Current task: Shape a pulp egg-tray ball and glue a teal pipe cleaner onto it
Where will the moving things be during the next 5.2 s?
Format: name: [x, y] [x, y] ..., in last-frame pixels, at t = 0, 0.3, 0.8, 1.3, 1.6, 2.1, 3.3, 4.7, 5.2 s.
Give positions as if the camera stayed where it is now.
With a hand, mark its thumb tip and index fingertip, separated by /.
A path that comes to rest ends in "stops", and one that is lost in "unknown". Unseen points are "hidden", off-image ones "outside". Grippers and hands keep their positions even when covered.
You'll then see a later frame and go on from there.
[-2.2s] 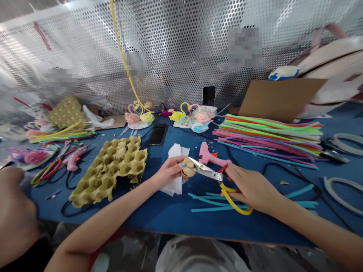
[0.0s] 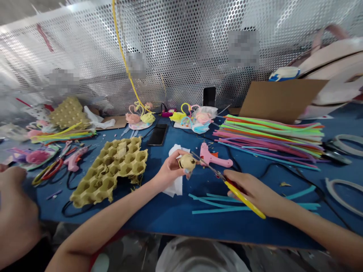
pulp egg-tray ball: [188, 162] [183, 157] [180, 155] [183, 163] [182, 159] [177, 153] [186, 159] [185, 163] [183, 163]
scissors with red and yellow handles: [221, 177] [223, 178] [223, 177] [221, 182] [223, 181] [224, 177] [228, 182] [228, 180] [227, 178]
left hand: [189, 171]/[189, 158] [186, 163]/[186, 154] [179, 159]/[184, 149] [175, 164]/[191, 154] [177, 160]/[192, 151] [171, 156]/[182, 148] [187, 167]/[188, 152] [182, 168]/[192, 157] [179, 166]/[188, 155]
right hand: [223, 189]/[231, 190] [243, 192]/[235, 199] [259, 168]/[236, 210] [255, 170]/[237, 213] [257, 170]/[237, 212] [261, 169]/[239, 210] [246, 186]/[234, 208] [243, 178]/[247, 197] [242, 174]/[243, 197]

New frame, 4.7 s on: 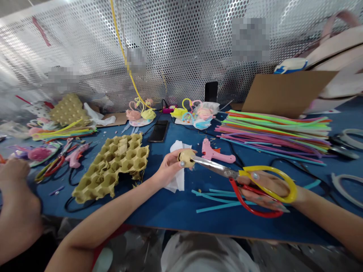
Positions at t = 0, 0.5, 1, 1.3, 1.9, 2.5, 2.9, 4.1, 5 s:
pulp egg-tray ball: [187, 158] [185, 158] [185, 153] [184, 154] [191, 160] stops
scissors with red and yellow handles: [232, 175] [231, 173] [236, 176] [231, 166] [222, 171] [223, 170] [223, 169] [224, 173] [223, 174]
left hand: [185, 163]/[194, 152] [182, 161]/[191, 150] [184, 157]/[188, 144] [184, 158]/[186, 146] [190, 166]/[194, 153] [186, 161]/[195, 155] [193, 167]/[195, 152] [195, 174]/[199, 157] [195, 176]/[195, 155]
right hand: [248, 172]/[251, 192] [246, 169]/[247, 192] [278, 188]/[244, 207] [234, 183]/[234, 172] [229, 185]/[228, 173] [228, 179]/[229, 174] [226, 184]/[228, 171] [228, 180]/[235, 179] [223, 187]/[227, 174]

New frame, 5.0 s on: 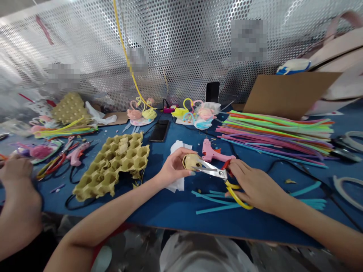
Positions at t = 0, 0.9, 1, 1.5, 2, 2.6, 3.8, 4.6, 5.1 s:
pulp egg-tray ball: [191, 162] [193, 167] [192, 166] [192, 164] [195, 170] [196, 170] [195, 165] [185, 154] [187, 155]
scissors with red and yellow handles: [223, 175] [226, 180] [225, 180] [224, 178] [222, 179] [224, 181] [232, 175] [230, 183] [230, 183]
left hand: [195, 176]/[195, 155] [196, 184]/[194, 159] [195, 181]/[195, 160] [191, 173]/[197, 159] [194, 178]/[200, 166] [194, 175]/[204, 169] [193, 173]/[201, 159] [191, 165]/[187, 147] [191, 167]/[189, 148]
right hand: [223, 188]/[228, 175] [227, 188]/[236, 183] [227, 189]/[236, 184] [226, 185]/[236, 185] [221, 197]/[230, 183] [225, 190]/[234, 188] [227, 184]/[240, 186] [250, 192]/[242, 208] [250, 193]/[244, 208]

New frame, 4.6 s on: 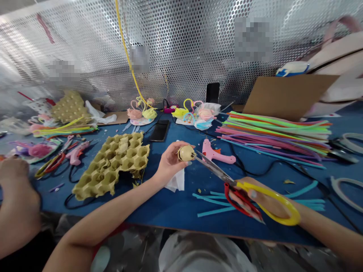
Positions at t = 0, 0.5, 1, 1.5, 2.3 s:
scissors with red and yellow handles: [230, 182] [230, 182] [234, 178] [231, 179] [235, 175]
right hand: [250, 191]/[242, 207] [250, 193]/[244, 207] [249, 186]/[244, 202] [247, 185]/[244, 203] [252, 185]/[246, 198]

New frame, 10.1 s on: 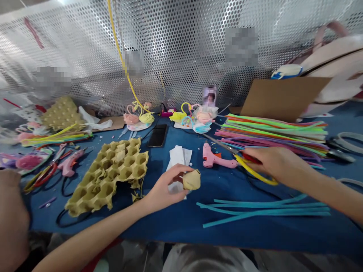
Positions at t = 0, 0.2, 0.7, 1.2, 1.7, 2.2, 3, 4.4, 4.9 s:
pulp egg-tray ball: [192, 180] [191, 182] [193, 183] [205, 180] [200, 170] [196, 174] [200, 181] [194, 174] [197, 177]
scissors with red and yellow handles: [237, 153] [238, 142] [253, 156] [239, 150] stops
teal pipe cleaner: [265, 203] [265, 203] [265, 203] [265, 203] [274, 198] [244, 172] [250, 169] [236, 183] [224, 192]
left hand: [188, 191]/[193, 172] [187, 193]/[193, 174] [188, 194]/[194, 175] [200, 192]/[205, 172] [202, 179]/[199, 164] [200, 185]/[195, 166] [200, 190]/[204, 173] [196, 180]/[191, 164] [198, 185]/[191, 168]
right hand: [239, 159]/[251, 161] [245, 150]/[254, 146] [261, 163]/[264, 156] [248, 156]/[243, 150] [233, 196]/[236, 195] [224, 175]/[214, 174] [216, 177]/[214, 179] [215, 179]/[210, 175] [205, 190]/[206, 193]

